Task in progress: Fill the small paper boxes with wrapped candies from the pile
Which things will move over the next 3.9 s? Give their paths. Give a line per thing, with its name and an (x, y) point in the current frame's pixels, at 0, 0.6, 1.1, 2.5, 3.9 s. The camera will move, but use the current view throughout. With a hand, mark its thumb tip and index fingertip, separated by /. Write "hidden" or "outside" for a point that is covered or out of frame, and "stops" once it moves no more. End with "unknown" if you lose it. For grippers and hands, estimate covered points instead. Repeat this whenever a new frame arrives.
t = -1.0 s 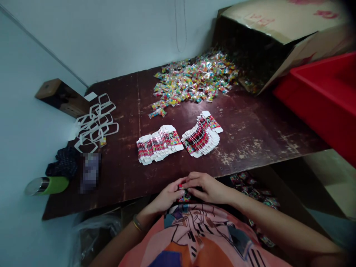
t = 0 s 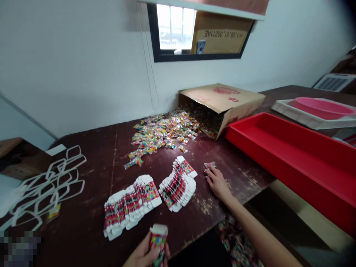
small colorful paper box: (158, 244) (176, 242) (174, 255) outside (190, 253)
wrapped candy: (210, 165) (215, 175) stops
wrapped candy: hidden (192, 239) (174, 244) hidden hidden
left hand: (160, 245)/(167, 233) (181, 242)/(181, 228) outside/(181, 245) outside/(175, 246) outside/(187, 225)
right hand: (208, 177)/(205, 171) (193, 230)/(194, 233) (177, 244)/(176, 247) (171, 246)/(167, 247) (194, 246)/(192, 244)

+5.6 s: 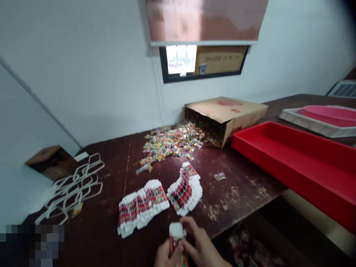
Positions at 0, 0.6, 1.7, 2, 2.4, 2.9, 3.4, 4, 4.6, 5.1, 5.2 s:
small colorful paper box: (177, 243) outside (162, 230) (180, 238) (180, 240) (186, 246) (181, 241) hidden hidden hidden hidden
small colorful paper box: (191, 171) (191, 171) (191, 171) (191, 171) (191, 171) (191, 171) (191, 171) (191, 171) (191, 173) (178, 258) (180, 260)
wrapped candy: (220, 177) (220, 177) hidden hidden (184, 222) hidden hidden hidden hidden hidden hidden
left hand: (183, 240)/(179, 232) (182, 255)/(180, 239) (167, 237)/(166, 228) (186, 247)/(185, 231) (187, 253)/(186, 234) (184, 241)/(190, 244) (183, 244)/(189, 235) (191, 249)/(196, 238) (175, 230)/(184, 225) (186, 263)/(187, 253) outside/(192, 266)
right hand: (181, 241)/(180, 228) (182, 254)/(181, 261) (206, 246)/(202, 220) (194, 239)/(190, 237) (187, 219)/(187, 220) (184, 245)/(180, 230) (185, 234)/(178, 232) (214, 205)/(207, 204) (196, 189)/(193, 187) (179, 242)/(180, 238) (182, 265)/(184, 261)

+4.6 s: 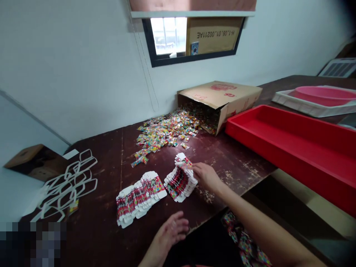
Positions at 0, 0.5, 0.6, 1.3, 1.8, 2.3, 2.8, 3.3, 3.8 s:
small colorful paper box: (186, 164) (176, 246) (178, 248) (179, 243) (181, 256) (175, 262) (147, 264) (169, 220) (183, 225)
wrapped candy: (185, 146) (185, 146) (185, 146) (185, 146) (185, 146) (185, 146) (185, 146) (208, 175) (185, 206)
left hand: (173, 219)/(181, 213) (184, 248)/(184, 238) (189, 259)/(190, 251) (188, 236)/(183, 243) (178, 245)/(179, 242) (177, 258)/(177, 228) outside/(150, 259) (174, 224)/(174, 215) (189, 235)/(186, 216)
right hand: (191, 179)/(188, 177) (176, 231)/(177, 226) (180, 252)/(182, 247) (181, 232)/(179, 224) (182, 245)/(180, 241) (177, 250)/(171, 249) (189, 149)/(186, 146) (208, 191)/(206, 177) (187, 208)/(187, 207)

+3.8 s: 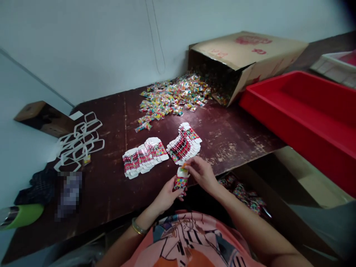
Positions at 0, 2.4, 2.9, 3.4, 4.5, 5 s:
small colorful paper box: (192, 133) (175, 160) (184, 153) (187, 190) (176, 200) (177, 203)
right hand: (186, 169)/(186, 169) (188, 167)/(180, 164) (192, 176)/(187, 170) (193, 192)/(191, 186) (180, 198)/(178, 190) (177, 193)/(174, 195)

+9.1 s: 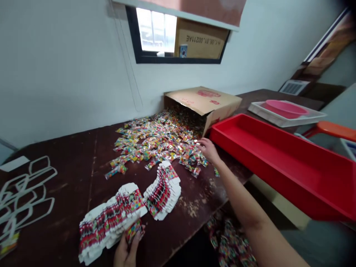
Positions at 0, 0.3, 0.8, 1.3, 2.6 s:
small colorful paper box: (133, 229) (164, 241) outside outside (207, 265)
left hand: (139, 234)/(138, 227) (167, 246)/(170, 237) outside/(162, 254) (158, 256)/(171, 256) outside/(186, 244)
right hand: (198, 148)/(198, 145) (215, 199)/(216, 188) (196, 235)/(194, 216) (169, 238)/(168, 237) (206, 252)/(198, 249)

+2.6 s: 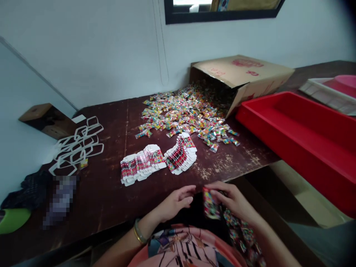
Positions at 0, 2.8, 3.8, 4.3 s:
small colorful paper box: (188, 142) (177, 208) (175, 210) (179, 188)
left hand: (192, 199)/(196, 188) (179, 202)/(178, 204) (176, 210)/(180, 188) (185, 193)/(184, 185)
right hand: (212, 195)/(206, 192) (177, 199)/(181, 203) (185, 189)/(178, 188) (210, 152)/(210, 146)

